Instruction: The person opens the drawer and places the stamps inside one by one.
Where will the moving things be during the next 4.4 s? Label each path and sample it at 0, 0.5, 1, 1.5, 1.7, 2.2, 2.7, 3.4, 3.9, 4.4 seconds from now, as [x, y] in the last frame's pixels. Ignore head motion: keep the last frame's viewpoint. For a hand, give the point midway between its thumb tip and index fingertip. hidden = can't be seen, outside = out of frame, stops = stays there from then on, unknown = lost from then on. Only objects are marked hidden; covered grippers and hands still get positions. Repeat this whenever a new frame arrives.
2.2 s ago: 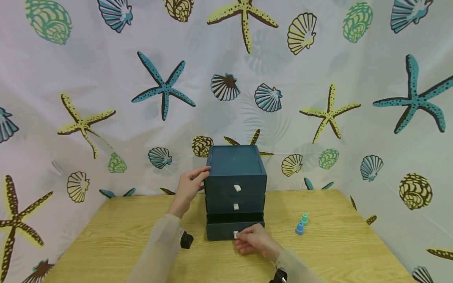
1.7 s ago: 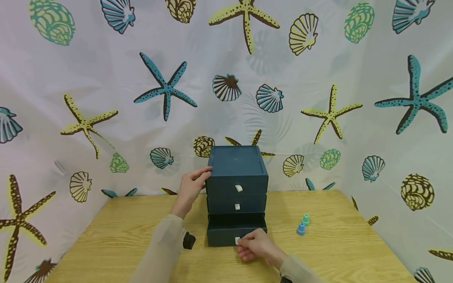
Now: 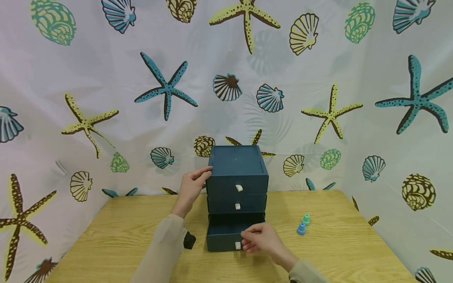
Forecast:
small blue stamp: [302, 229] [302, 229] [302, 229] [302, 229] [302, 229] [302, 229] [301, 229] [299, 229] [288, 224] [277, 220]
right hand: [228, 225] [240, 213] [256, 207] [274, 205] [279, 205] [280, 211] [280, 216] [278, 216] [269, 211] [258, 208]

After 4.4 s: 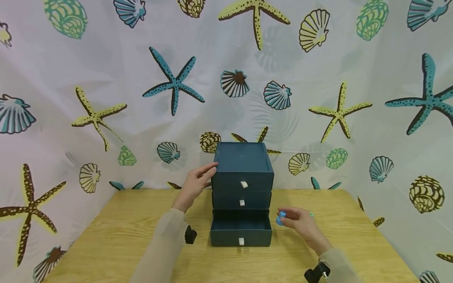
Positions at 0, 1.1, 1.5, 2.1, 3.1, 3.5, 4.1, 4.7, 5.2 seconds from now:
small blue stamp: [281, 218] [258, 211] [250, 214] [243, 219] [239, 225] stops
right hand: [262, 205] [242, 200] [235, 204] [229, 208] [227, 209] [230, 207] [245, 201] [259, 201] [272, 202]

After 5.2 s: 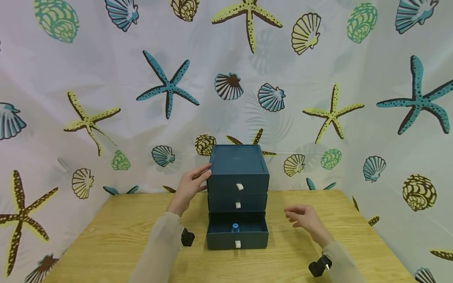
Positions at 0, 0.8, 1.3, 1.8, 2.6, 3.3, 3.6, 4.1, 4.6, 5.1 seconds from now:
small mint green stamp: [306, 219] [306, 219] [305, 219] [303, 220] [296, 220] [288, 216] [287, 215] [280, 214] [267, 216] [256, 216]
right hand: [268, 204] [289, 205] [286, 206] [283, 209] [276, 207] [269, 204] [267, 203] [262, 202] [249, 205] [241, 205]

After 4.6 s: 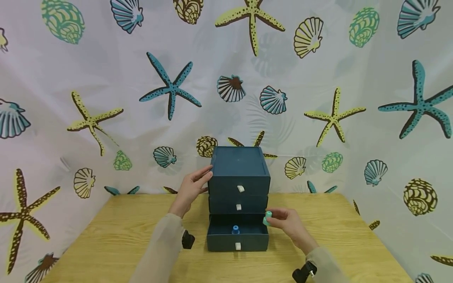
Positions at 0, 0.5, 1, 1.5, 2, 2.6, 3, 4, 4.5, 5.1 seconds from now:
small mint green stamp: [268, 219] [257, 218] [254, 220] [253, 220] [250, 221] [250, 222] [251, 229] stops
right hand: [250, 206] [242, 206] [239, 208] [237, 208] [235, 208] [235, 208] [236, 207] [235, 217] [232, 226] [226, 235]

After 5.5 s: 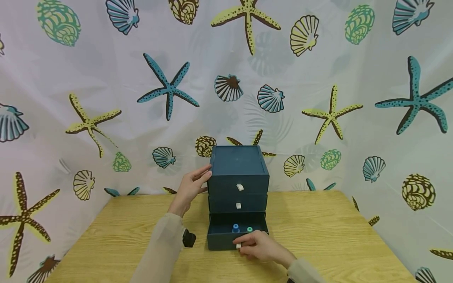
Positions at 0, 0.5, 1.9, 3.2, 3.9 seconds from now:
dark blue bottom drawer: [238, 236] [238, 234] [238, 224] [237, 219] [238, 218]
right hand: [224, 236] [223, 232] [222, 223] [222, 216] [223, 214]

